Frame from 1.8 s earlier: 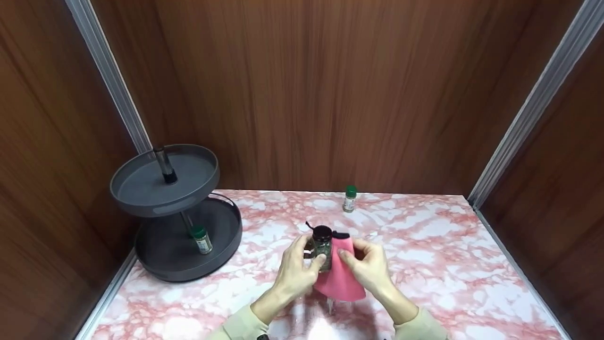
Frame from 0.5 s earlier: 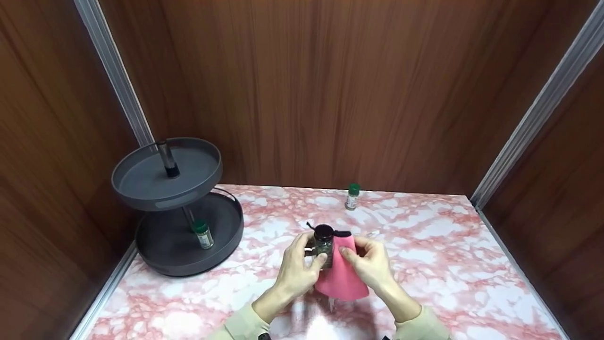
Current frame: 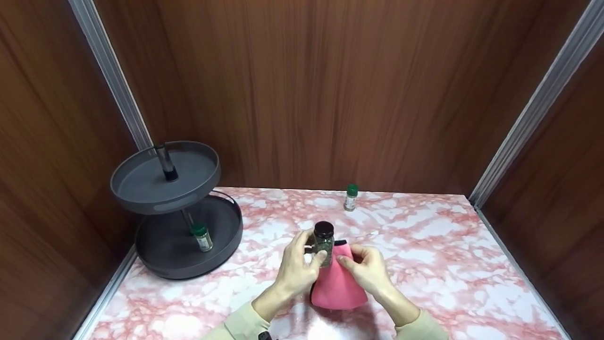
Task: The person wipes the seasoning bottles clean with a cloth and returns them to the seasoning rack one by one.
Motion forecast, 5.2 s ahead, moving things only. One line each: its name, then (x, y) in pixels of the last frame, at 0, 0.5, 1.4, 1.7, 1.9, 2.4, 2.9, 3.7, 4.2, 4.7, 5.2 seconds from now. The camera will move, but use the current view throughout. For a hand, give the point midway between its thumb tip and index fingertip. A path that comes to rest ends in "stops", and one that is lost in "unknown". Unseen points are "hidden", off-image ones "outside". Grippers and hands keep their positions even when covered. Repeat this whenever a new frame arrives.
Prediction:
black-capped glass jar of green herbs: (324, 244) (325, 248) (320, 248) (312, 252) (310, 257) (303, 266) (300, 267) (298, 264) (299, 266) (308, 256) (317, 254)
pink cloth with black trim: (340, 278) (348, 265) (347, 273) (349, 267) (351, 267) (350, 270) (351, 271) (349, 272) (347, 274) (342, 265) (337, 268)
left hand: (328, 237) (331, 243) (326, 243) (318, 249) (315, 253) (308, 260) (305, 264) (305, 262) (303, 262) (311, 252) (320, 247)
right hand: (341, 251) (349, 240) (353, 249) (356, 245) (358, 244) (359, 245) (359, 247) (358, 248) (356, 250) (351, 241) (338, 242)

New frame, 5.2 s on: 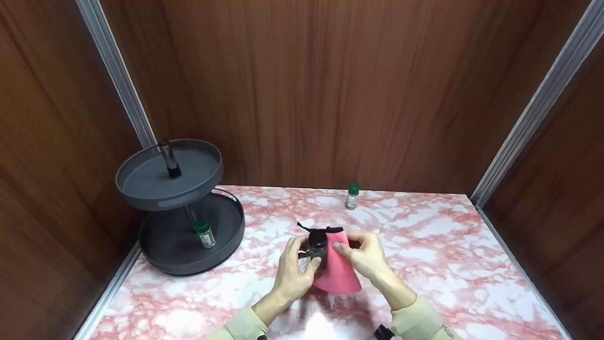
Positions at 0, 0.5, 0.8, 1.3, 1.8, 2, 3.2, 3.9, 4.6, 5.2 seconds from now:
black-capped glass jar of green herbs: (318, 251) (314, 243) (315, 244) (322, 247) (321, 240) (319, 241) (320, 243) (308, 250) (297, 259) (296, 260)
pink cloth with black trim: (338, 264) (332, 276) (334, 272) (342, 261) (339, 273) (336, 276) (338, 275) (343, 264) stops
left hand: (321, 244) (319, 235) (319, 237) (326, 239) (326, 233) (324, 233) (325, 235) (312, 243) (301, 252) (300, 255)
right hand: (339, 239) (335, 251) (335, 244) (343, 236) (341, 247) (339, 249) (341, 250) (350, 240) stops

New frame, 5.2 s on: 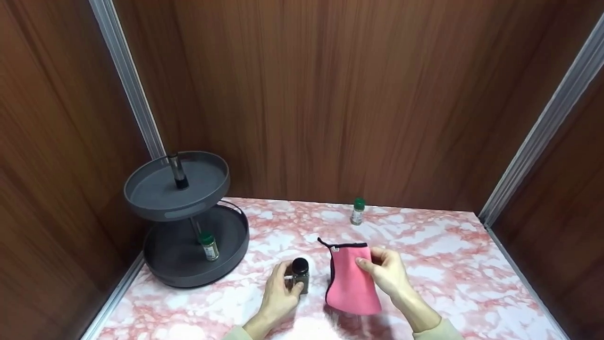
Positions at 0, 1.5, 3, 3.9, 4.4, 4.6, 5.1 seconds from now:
black-capped glass jar of green herbs: (300, 276) (297, 272) (326, 266) (334, 267) stops
pink cloth with black trim: (352, 280) (353, 281) (346, 286) (354, 279) (347, 293) (347, 293) (353, 276)
left hand: (305, 270) (303, 267) (333, 257) stops
right hand: (360, 256) (362, 255) (346, 256) (353, 252) (350, 264) (350, 262) (353, 248)

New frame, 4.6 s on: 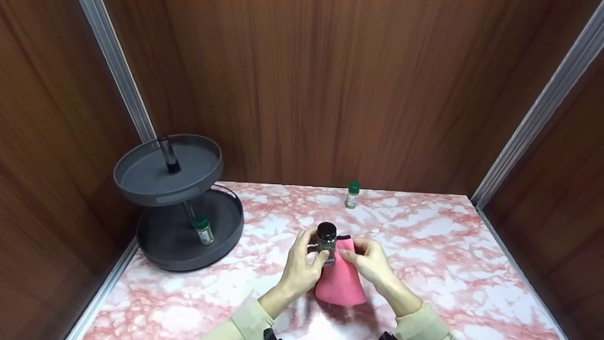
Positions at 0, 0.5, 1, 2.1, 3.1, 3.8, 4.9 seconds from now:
black-capped glass jar of green herbs: (327, 244) (326, 246) (324, 241) (311, 249) (298, 258) (299, 255) (310, 251)
pink cloth with black trim: (341, 275) (347, 259) (342, 273) (347, 263) (347, 266) (348, 266) (339, 259)
left hand: (331, 235) (330, 239) (330, 233) (315, 243) (303, 254) (305, 253) (317, 246)
right hand: (344, 245) (348, 232) (344, 246) (355, 239) (355, 242) (355, 243) (347, 236)

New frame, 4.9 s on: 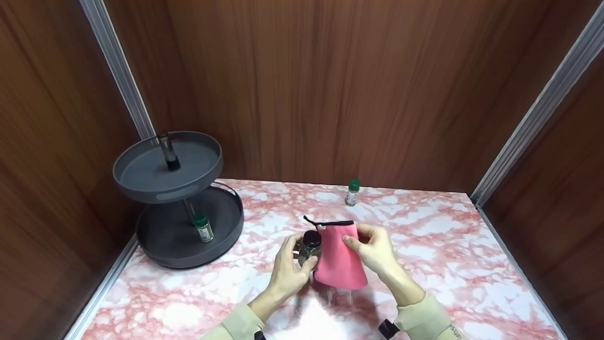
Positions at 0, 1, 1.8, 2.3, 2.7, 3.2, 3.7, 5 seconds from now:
black-capped glass jar of green herbs: (311, 248) (321, 255) (321, 245) (320, 250) (322, 249) (320, 245) (314, 237) (311, 232)
pink cloth with black trim: (340, 257) (342, 262) (338, 275) (341, 262) (344, 262) (341, 274) (340, 265) (329, 266)
left hand: (317, 244) (326, 245) (329, 238) (327, 242) (329, 243) (327, 236) (317, 230) (311, 224)
right hand: (348, 234) (342, 235) (340, 248) (341, 234) (342, 234) (344, 247) (350, 240) (340, 240)

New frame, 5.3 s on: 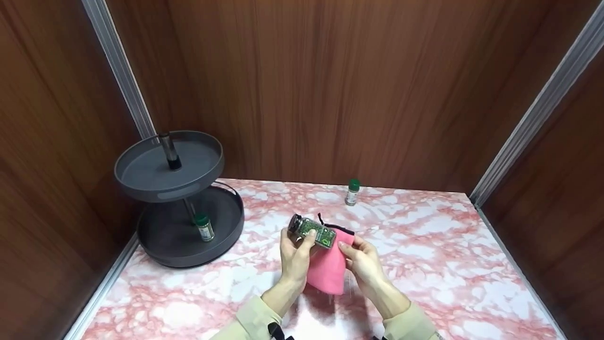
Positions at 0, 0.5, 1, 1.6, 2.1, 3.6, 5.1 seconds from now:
black-capped glass jar of green herbs: (312, 231) (311, 232) (315, 235) (313, 233) (312, 234) (290, 238) (263, 226)
pink cloth with black trim: (329, 263) (332, 263) (333, 264) (332, 267) (339, 264) (356, 265) (371, 276)
left hand: (313, 224) (311, 224) (315, 226) (314, 224) (311, 224) (296, 230) (269, 218)
right hand: (340, 235) (344, 235) (344, 237) (344, 239) (349, 239) (369, 240) (380, 246)

